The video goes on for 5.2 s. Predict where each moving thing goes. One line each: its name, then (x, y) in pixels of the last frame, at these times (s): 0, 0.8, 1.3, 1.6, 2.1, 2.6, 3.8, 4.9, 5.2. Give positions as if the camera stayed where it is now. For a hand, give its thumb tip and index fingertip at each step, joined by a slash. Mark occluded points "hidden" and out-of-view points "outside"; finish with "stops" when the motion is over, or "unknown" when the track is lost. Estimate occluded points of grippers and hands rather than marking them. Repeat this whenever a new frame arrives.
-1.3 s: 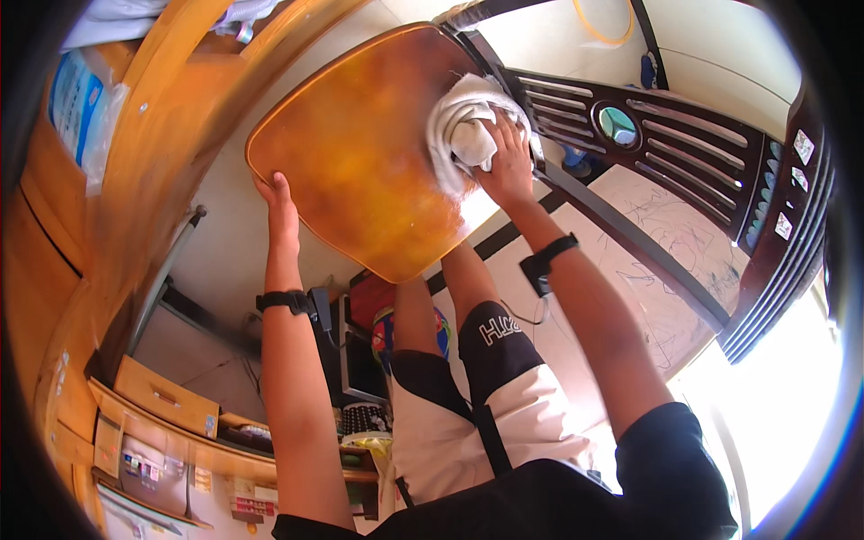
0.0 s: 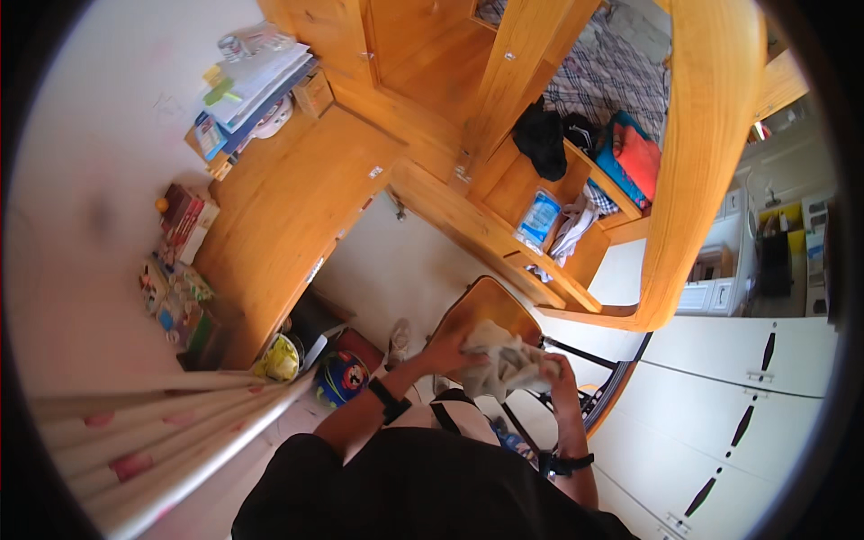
light gray cleaning cloth: (502, 360) (536, 322) (449, 348) (450, 326) (477, 346) (459, 340) (297, 356) (363, 224) (351, 198)
left hand: (486, 358)/(486, 326) (486, 361)/(489, 327) (424, 346)/(430, 315) (388, 325)/(382, 296) (385, 328)/(386, 315) (357, 348)/(355, 340) (293, 363)/(285, 340) (351, 254)/(338, 231) (343, 223)/(328, 210)
right hand: (540, 366)/(546, 351) (591, 290)/(601, 242) (515, 301)/(524, 261) (527, 286)/(527, 267) (571, 278)/(567, 258) (562, 274)/(561, 256) (336, 352)/(311, 324) (378, 203)/(361, 209) (352, 168)/(338, 174)

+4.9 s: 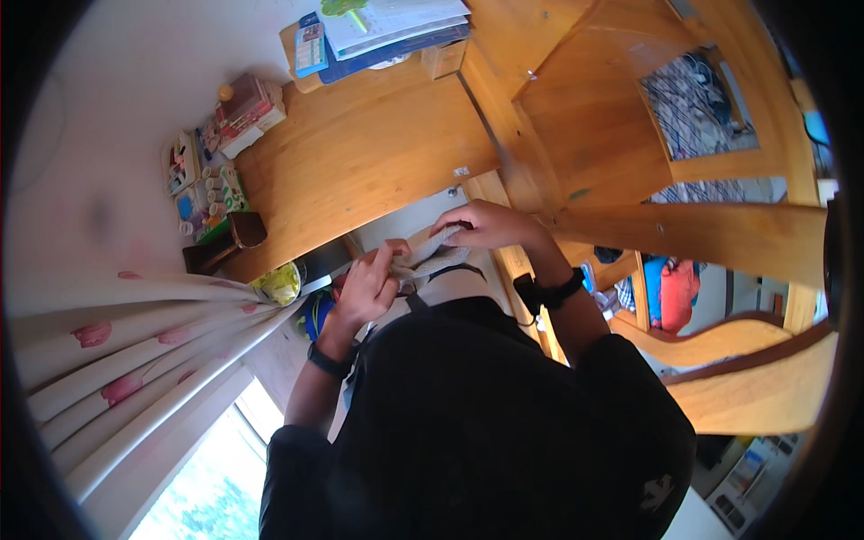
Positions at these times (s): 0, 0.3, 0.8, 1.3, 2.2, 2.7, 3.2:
light gray cleaning cloth: (429, 252) (436, 241) (401, 223) (411, 221) (405, 218) (454, 267) (464, 273)
left hand: (405, 279)/(403, 247) (417, 264)/(407, 238) (344, 256)/(367, 200) (403, 207)/(387, 190) (341, 212)/(334, 199) (419, 254)/(432, 262) (458, 318)/(452, 316)
right hand: (454, 238)/(435, 231) (454, 215)/(435, 202) (435, 223)/(423, 185) (409, 232)/(409, 185) (487, 165)/(445, 170) (475, 247)/(465, 247) (480, 265)/(476, 261)

